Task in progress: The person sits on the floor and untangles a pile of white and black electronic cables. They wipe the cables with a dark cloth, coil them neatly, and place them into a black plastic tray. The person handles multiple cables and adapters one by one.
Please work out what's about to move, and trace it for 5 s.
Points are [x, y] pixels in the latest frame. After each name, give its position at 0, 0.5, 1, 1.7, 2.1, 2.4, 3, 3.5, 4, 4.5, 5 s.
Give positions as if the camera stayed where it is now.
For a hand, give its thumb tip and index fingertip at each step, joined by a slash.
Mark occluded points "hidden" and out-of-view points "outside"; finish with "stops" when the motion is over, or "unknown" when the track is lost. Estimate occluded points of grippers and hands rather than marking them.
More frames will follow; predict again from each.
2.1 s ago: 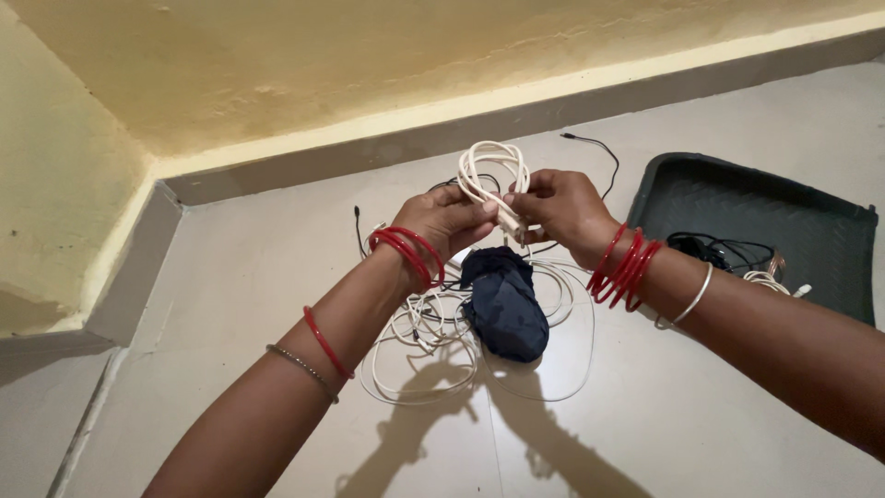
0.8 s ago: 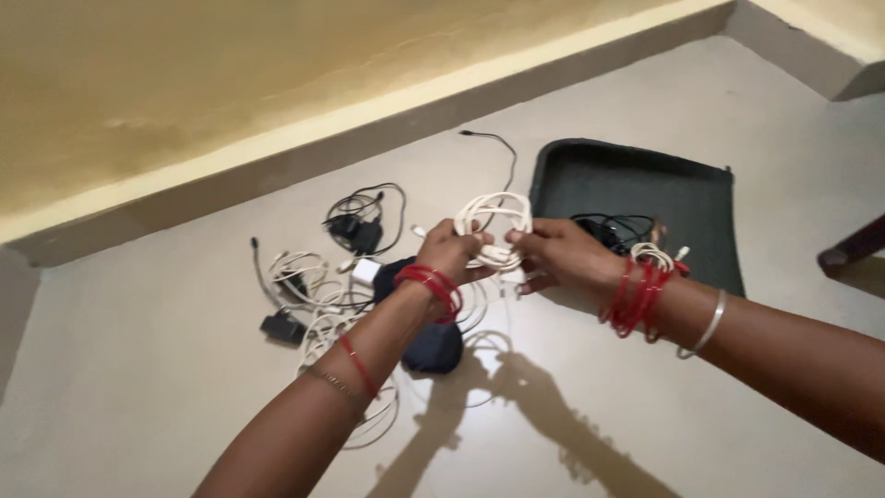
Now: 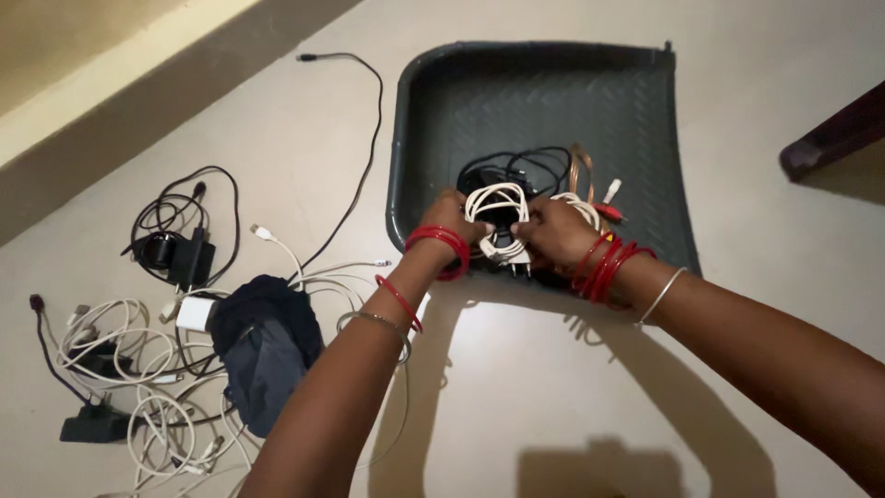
coiled white cable: [498, 221] [508, 230] [503, 238] [457, 267] stops
dark navy cloth: [265, 349] [265, 349] [265, 349] [265, 349] [265, 349] [265, 349] [297, 386] [312, 353] [291, 349] [294, 333] [261, 351]
long white USB cable: hidden hidden hidden hidden hidden [142, 439] [142, 439] [142, 439] [142, 439] [142, 439] [104, 434]
left hand: [489, 230]/[463, 204] [499, 254]/[467, 218] [488, 248]/[464, 221] [282, 277]/[277, 246] outside outside [89, 458]/[85, 432] [52, 474]/[54, 441] [55, 487]/[52, 447] [116, 449]/[131, 408] [89, 440]/[102, 429]
right hand: [516, 229]/[523, 234] [520, 246]/[527, 228] [517, 242]/[537, 206] [405, 242]/[415, 202] [257, 329]/[257, 290] [228, 391]/[232, 356] [229, 340]/[239, 297] [258, 259]/[273, 258] [220, 255]/[245, 268] [214, 230]/[242, 255] [172, 249]/[201, 273]

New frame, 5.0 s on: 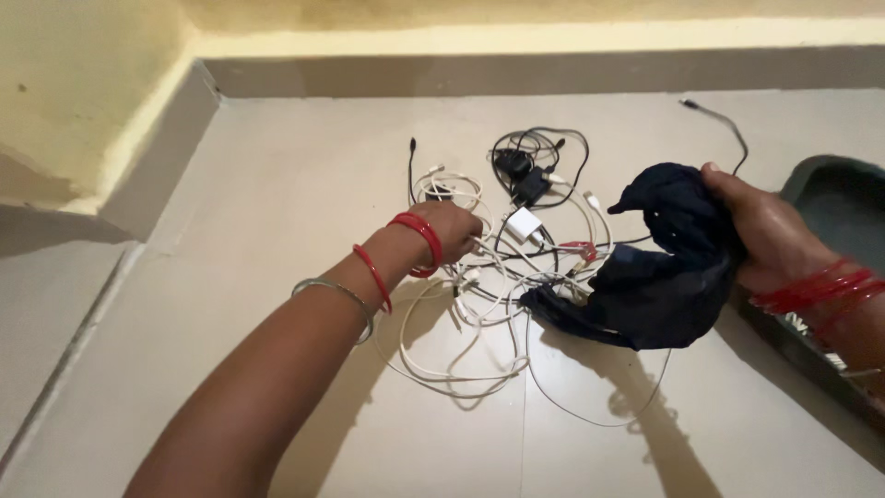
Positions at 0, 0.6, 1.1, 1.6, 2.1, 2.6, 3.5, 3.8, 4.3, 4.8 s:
dark navy cloth: [657, 270] [671, 292] [642, 260] [690, 298] [725, 212] [641, 286] [645, 288] [629, 275] [623, 263] [617, 250]
long white USB cable: [484, 246] [578, 130] [590, 112] [605, 115] [586, 146] [593, 119] [585, 111] [571, 95] [593, 133] [581, 144]
left hand: [471, 243]/[470, 243] [564, 102]/[538, 120] [617, 115]/[594, 125] [487, 168]/[456, 174] [550, 134]/[542, 142] [567, 144]/[574, 91] [583, 69]/[589, 75] [560, 29]/[564, 43] [604, 88]/[625, 76] [602, 91]/[588, 64]
right hand: [708, 167]/[670, 193] [691, 169]/[666, 187] [633, 95]/[609, 122] [758, 98]/[730, 130] [798, 37]/[745, 84] [650, 110]/[617, 133] [606, 145]/[605, 163] [600, 154]/[594, 163] [662, 62]/[631, 76] [630, 66]/[614, 83]

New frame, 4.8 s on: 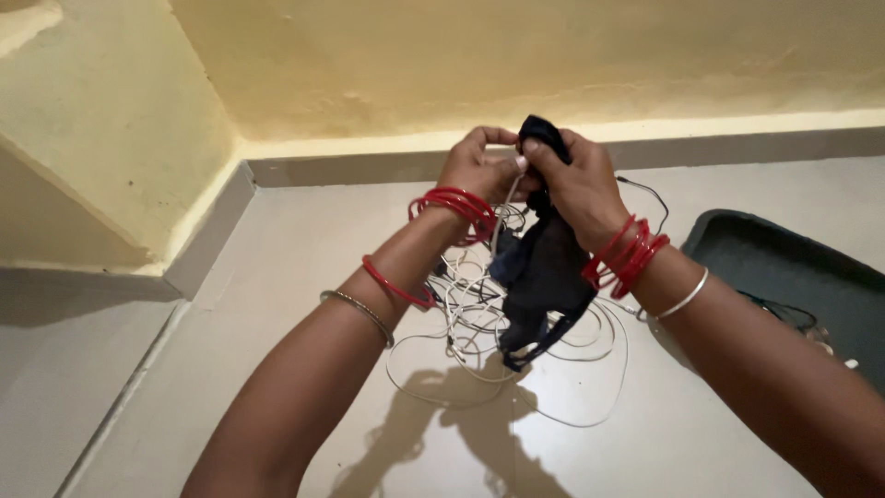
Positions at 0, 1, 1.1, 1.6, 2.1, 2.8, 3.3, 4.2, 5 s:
dark navy cloth: [545, 263] [529, 234] [531, 228] [515, 211] [537, 201] [503, 270] [503, 281] [503, 287] [504, 312]
long white USB cable: [510, 191] [515, 19] [511, 3] [470, 23] outside [468, 137] [479, 164] [475, 177] [463, 210]
left hand: [522, 157]/[514, 142] [520, 6]/[534, 29] outside/[530, 22] [464, 3]/[484, 20] outside [470, 131]/[487, 142] [478, 158]/[497, 170] [473, 166]/[492, 175] [449, 171]/[461, 180]
right hand: [531, 141]/[526, 152] [527, 31]/[514, 78] [521, 24]/[507, 73] [480, 50]/[475, 87] [462, 20]/[463, 60] [472, 152]/[465, 180] [483, 177]/[476, 202] [480, 191]/[471, 212] [481, 241]/[480, 263]

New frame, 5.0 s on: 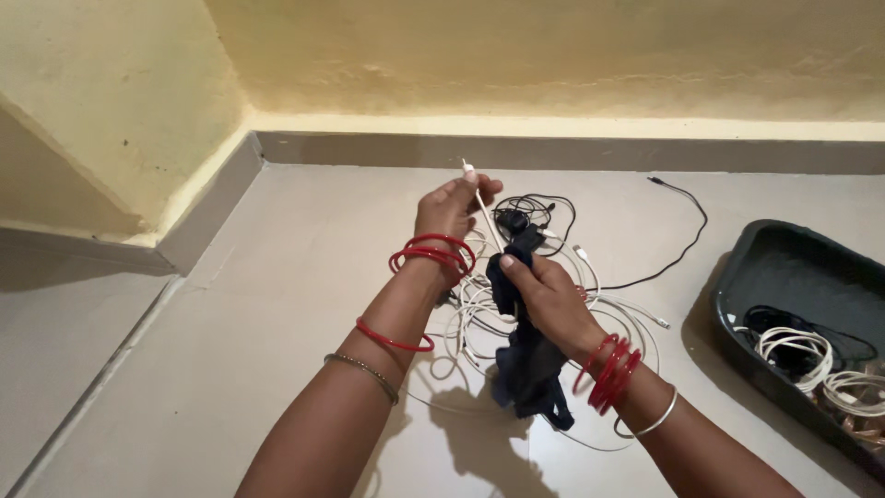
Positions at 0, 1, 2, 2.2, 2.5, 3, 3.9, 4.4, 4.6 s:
dark navy cloth: [528, 346] [534, 333] [544, 340] [551, 290] [586, 229] [657, 227] [651, 283] [612, 281] [615, 278]
long white USB cable: [487, 219] [517, 206] [504, 196] [525, 134] [575, 46] outside [552, 158] [557, 159] [548, 143]
left hand: [473, 169]/[487, 181] [517, 185]/[529, 201] [491, 146]/[504, 161] [520, 115]/[545, 132] [540, 30]/[571, 28] outside [533, 158]/[511, 164] [540, 164]/[518, 171] [520, 141]/[495, 150]
right hand: [507, 259]/[503, 283] [520, 224]/[505, 227] [515, 237]/[512, 260] [524, 163]/[518, 190] [574, 71]/[560, 100] [633, 16]/[610, 60] [567, 182]/[578, 173] [558, 177]/[566, 165] [565, 164]/[577, 164]

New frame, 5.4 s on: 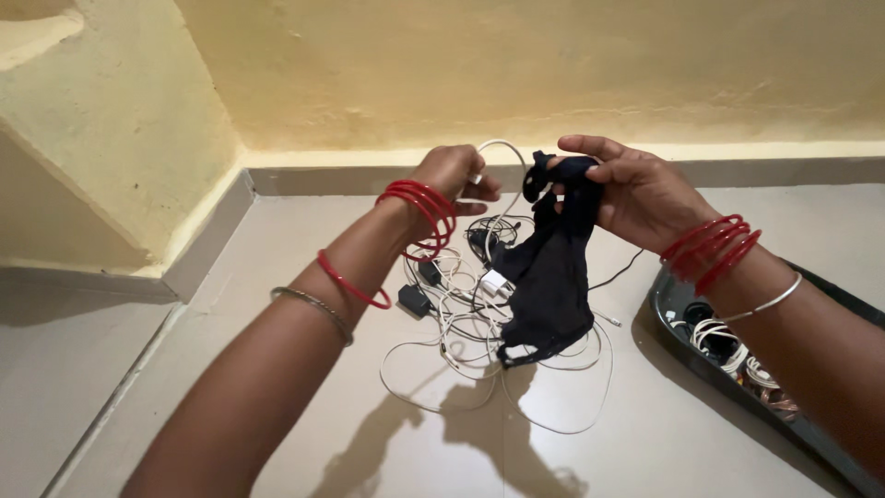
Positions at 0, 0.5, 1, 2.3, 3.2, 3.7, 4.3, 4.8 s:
dark navy cloth: [550, 266] [555, 277] [518, 259] [557, 272] [563, 295] [557, 290] [583, 296] [556, 288]
long white USB cable: [509, 147] [525, 126] [525, 111] [511, 184] [503, 192] [507, 187] [507, 198] [497, 194]
left hand: [476, 159]/[486, 170] [518, 168]/[494, 157] [525, 143]/[522, 141] [513, 182]/[513, 179] [499, 199]/[498, 197] [501, 186]/[497, 184] [493, 197]/[491, 208] [492, 187]/[499, 206]
right hand: [592, 172]/[566, 145] [591, 173]/[569, 162] [542, 202]/[552, 149] [552, 154]/[527, 143] [515, 204]/[520, 196] [516, 203]/[525, 196] [538, 213]/[538, 206] [523, 174]/[512, 174]

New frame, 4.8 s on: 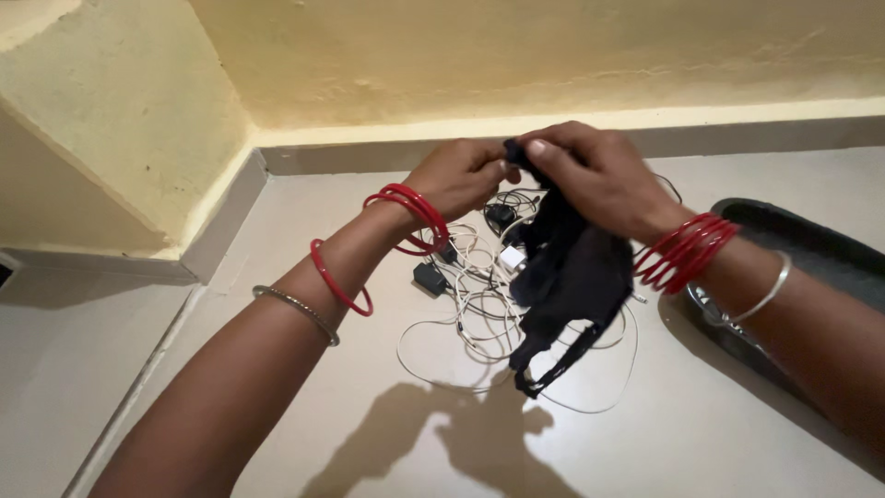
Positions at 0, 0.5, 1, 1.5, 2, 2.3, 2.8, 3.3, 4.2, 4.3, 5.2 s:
dark navy cloth: [574, 270] [567, 277] [592, 273] [573, 284] [604, 270] [592, 274] [637, 257] [527, 268] [587, 258] [588, 255] [612, 262]
long white USB cable: [510, 169] [517, 165] [512, 172] [517, 168] [534, 173] [535, 173] [484, 190] [520, 158] [538, 175] [535, 173] [543, 163]
left hand: [504, 161]/[513, 182] [514, 162]/[502, 174] [478, 169]/[466, 182] [512, 156]/[499, 190] [513, 164]/[471, 203] [532, 168]/[499, 203] [485, 151]/[465, 186] [518, 148]/[505, 178] [521, 172]/[495, 190] [514, 169]/[493, 198] [533, 160]/[509, 203]
right hand: [539, 146]/[527, 146] [525, 174]/[530, 164] [545, 200]/[552, 191] [524, 185]/[537, 174] [554, 181]/[560, 170] [530, 193]/[547, 175] [603, 165]/[616, 166] [531, 156]/[540, 171] [551, 185]/[555, 169] [555, 179]/[562, 165] [551, 174]/[567, 170]

